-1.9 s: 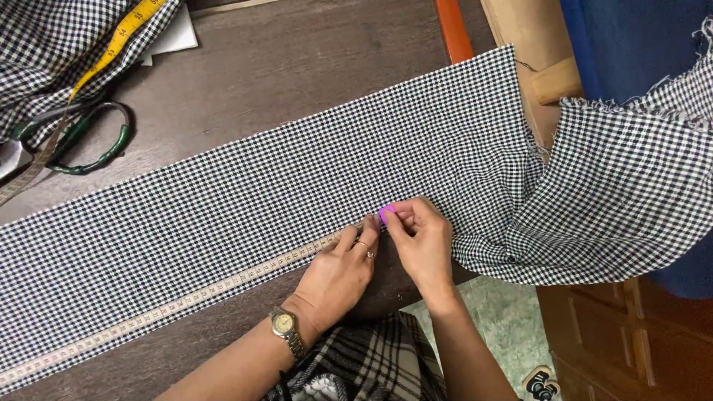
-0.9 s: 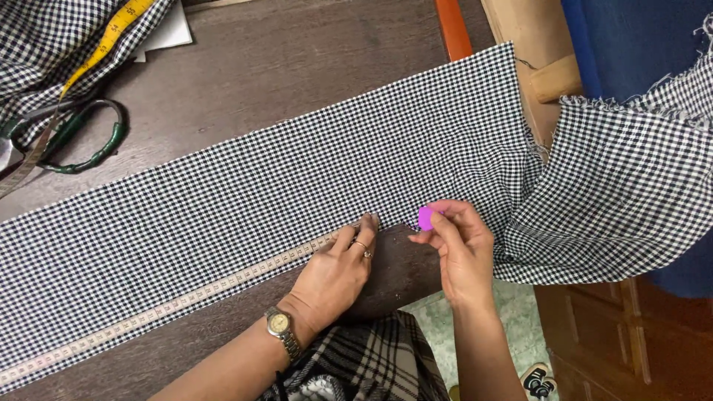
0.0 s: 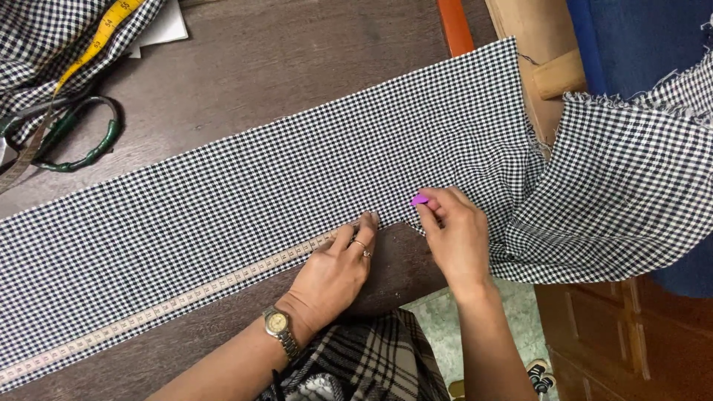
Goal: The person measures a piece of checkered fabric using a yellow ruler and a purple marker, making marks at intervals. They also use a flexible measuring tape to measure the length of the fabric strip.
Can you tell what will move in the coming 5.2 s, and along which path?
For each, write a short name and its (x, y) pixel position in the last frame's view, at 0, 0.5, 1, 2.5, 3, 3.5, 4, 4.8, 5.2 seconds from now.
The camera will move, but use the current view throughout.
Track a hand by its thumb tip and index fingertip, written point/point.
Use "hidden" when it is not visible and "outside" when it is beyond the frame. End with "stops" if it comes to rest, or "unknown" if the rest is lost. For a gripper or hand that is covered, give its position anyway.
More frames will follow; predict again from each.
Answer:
purple tailor's chalk: (420, 200) (410, 202) (387, 212) (385, 211) (386, 211) (390, 210) stops
right hand: (419, 207)/(418, 191) (410, 205)/(409, 199) (389, 215)/(389, 208) (386, 215)/(389, 212) (388, 214)/(391, 212) (392, 212)/(394, 209) stops

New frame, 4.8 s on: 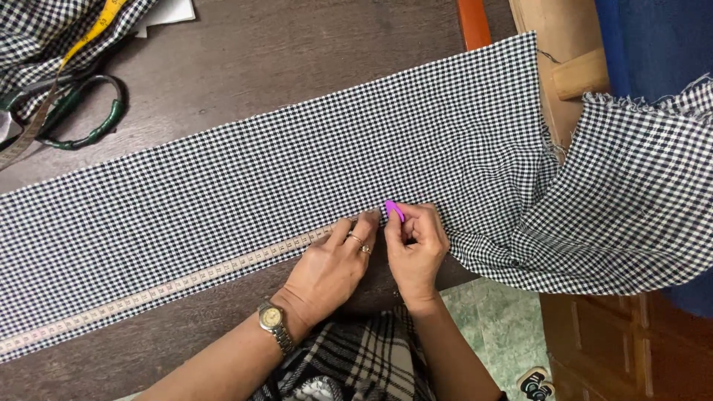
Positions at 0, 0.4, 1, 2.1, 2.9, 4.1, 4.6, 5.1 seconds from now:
purple tailor's chalk: (394, 211) (393, 211) (386, 213) (402, 225) (397, 226) (390, 213) stops
white measuring tape: (184, 283) (184, 283) (184, 283) (194, 284) (97, 157) (120, 129) stops
left hand: (359, 249)/(368, 228) (365, 250)/(369, 228) (369, 257)/(375, 222) (293, 259)/(279, 249) (281, 79)/(279, 75) (374, 195)/(373, 187) stops
right hand: (395, 209)/(397, 206) (397, 207)/(399, 203) (387, 215)/(387, 217) (405, 226)/(406, 220) (402, 227)/(404, 222) (394, 214)/(395, 206) stops

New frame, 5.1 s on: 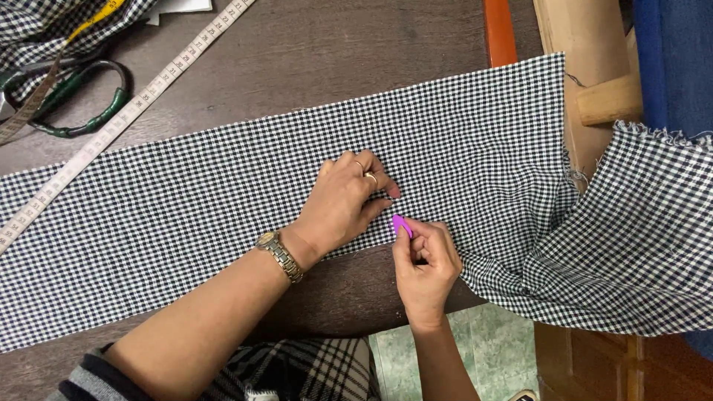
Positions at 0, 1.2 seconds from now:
purple tailor's chalk: (402, 226) (407, 256)
right hand: (407, 227)/(408, 220) (407, 257)/(409, 253)

